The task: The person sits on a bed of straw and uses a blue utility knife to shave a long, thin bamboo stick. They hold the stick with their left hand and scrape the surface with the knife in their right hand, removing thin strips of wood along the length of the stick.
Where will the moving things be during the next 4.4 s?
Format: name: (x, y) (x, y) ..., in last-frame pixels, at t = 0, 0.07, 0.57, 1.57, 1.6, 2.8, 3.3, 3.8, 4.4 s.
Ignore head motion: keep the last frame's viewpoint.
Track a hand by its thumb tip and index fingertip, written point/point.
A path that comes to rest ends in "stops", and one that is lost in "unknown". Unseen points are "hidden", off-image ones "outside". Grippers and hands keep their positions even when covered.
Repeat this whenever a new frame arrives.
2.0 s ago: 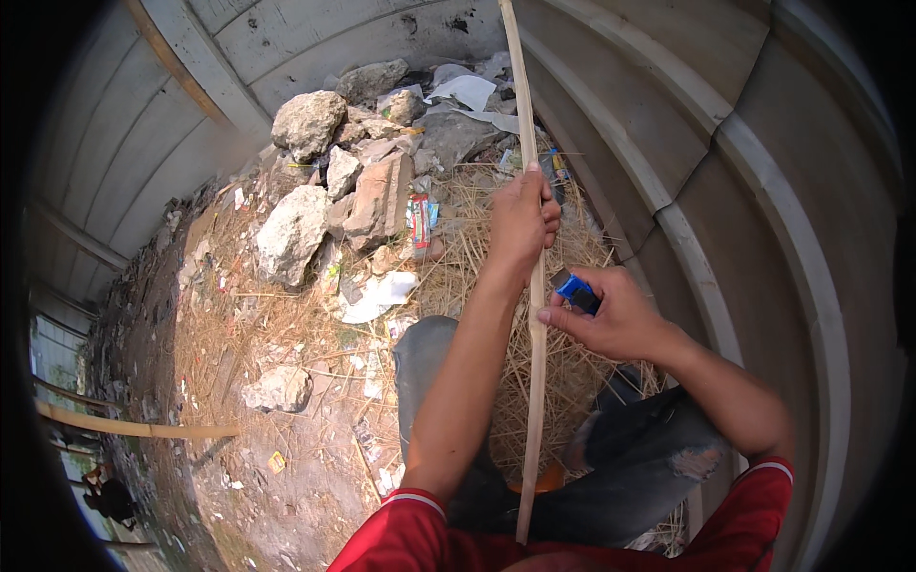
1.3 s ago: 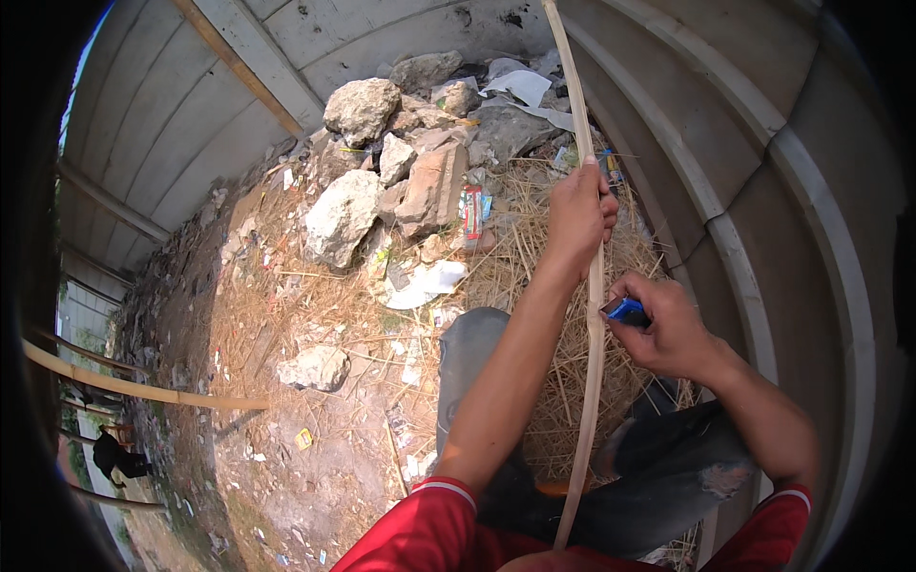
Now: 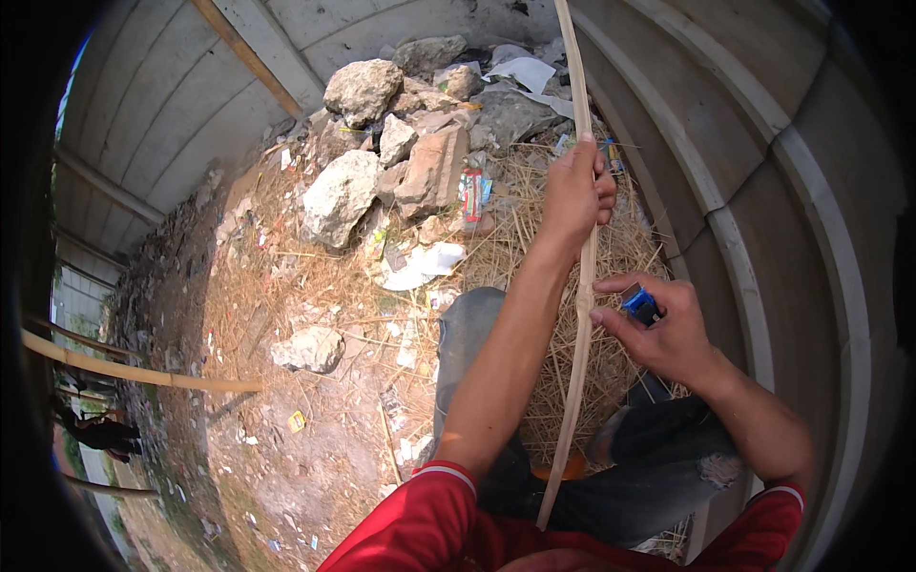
long thin bamboo stick: (590, 232) (588, 232) (596, 237) (585, 229) (583, 229) (575, 233) (564, 233) (460, 146) (591, 249)
blue utility knife: (640, 305) (640, 304) (622, 292) (613, 287) (613, 288) (606, 275) (616, 273) (678, 234) (632, 232)
left hand: (587, 133)/(596, 167) (585, 132)/(595, 167) (584, 132)/(597, 165) (570, 130)/(581, 160) (570, 129)/(580, 159) (557, 125)/(569, 159) (544, 120)/(558, 154) (356, 107)/(413, 114) (692, 376)/(686, 346)
right hand: (600, 315)/(601, 287) (597, 316)/(602, 290) (582, 310)/(613, 289) (577, 299)/(597, 286) (577, 299)/(596, 286) (567, 291)/(593, 287) (577, 289)/(587, 284) (649, 239)/(650, 251) (606, 211)/(595, 223)

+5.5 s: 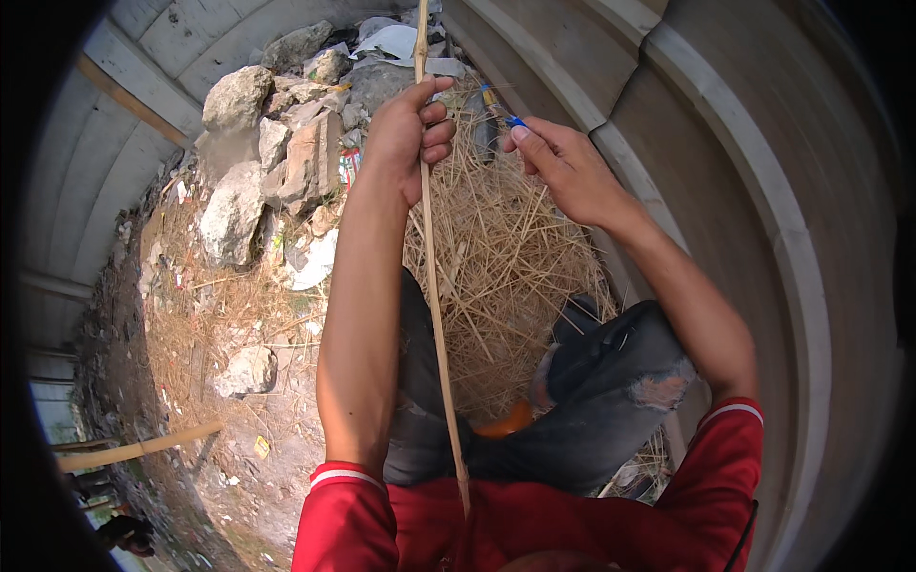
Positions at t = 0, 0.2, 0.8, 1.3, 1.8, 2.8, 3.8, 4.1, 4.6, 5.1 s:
long thin bamboo stick: (425, 193) (432, 210) (460, 230) (474, 228) (476, 241) (498, 249) (489, 216) (486, 194) (473, 199) (499, 288)
blue utility knife: (515, 124) (524, 134) (514, 165) (504, 192) (551, 128) (495, 208) (523, 173) (508, 139) (476, 138) (540, 221)
left hand: (436, 82)/(456, 88) (441, 120)/(458, 127) (483, 182)/(498, 191) (483, 227)/(483, 226) (485, 251)/(501, 263) (506, 260)/(504, 258) (489, 222)/(502, 230) (493, 218)/(501, 218) (490, 231)/(497, 222) (494, 302)/(522, 282)
right hand: (510, 138)/(518, 147) (507, 143)/(521, 144) (505, 175)/(526, 183) (500, 203)/(527, 196) (531, 137)/(554, 141) (506, 218)/(523, 213) (508, 199)/(533, 186) (495, 163)/(516, 167) (475, 176)/(495, 161) (523, 267)/(544, 241)

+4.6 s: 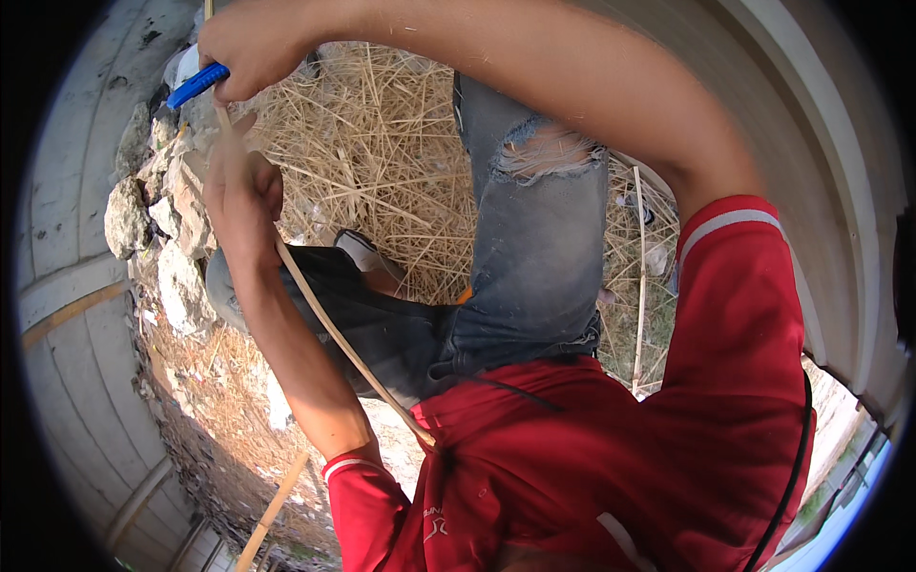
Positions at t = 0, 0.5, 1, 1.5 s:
long thin bamboo stick: (225, 122) (221, 169) (255, 179) (256, 173)
blue utility knife: (199, 84) (172, 107) (516, 111) (581, 259)
left hand: (232, 132)/(257, 116) (223, 183)/(266, 142) (254, 187)/(283, 160) (251, 178)/(283, 150)
right hand: (218, 106)/(235, 79) (190, 144)/(211, 106) (501, 136)/(515, 130) (585, 269)/(580, 245)

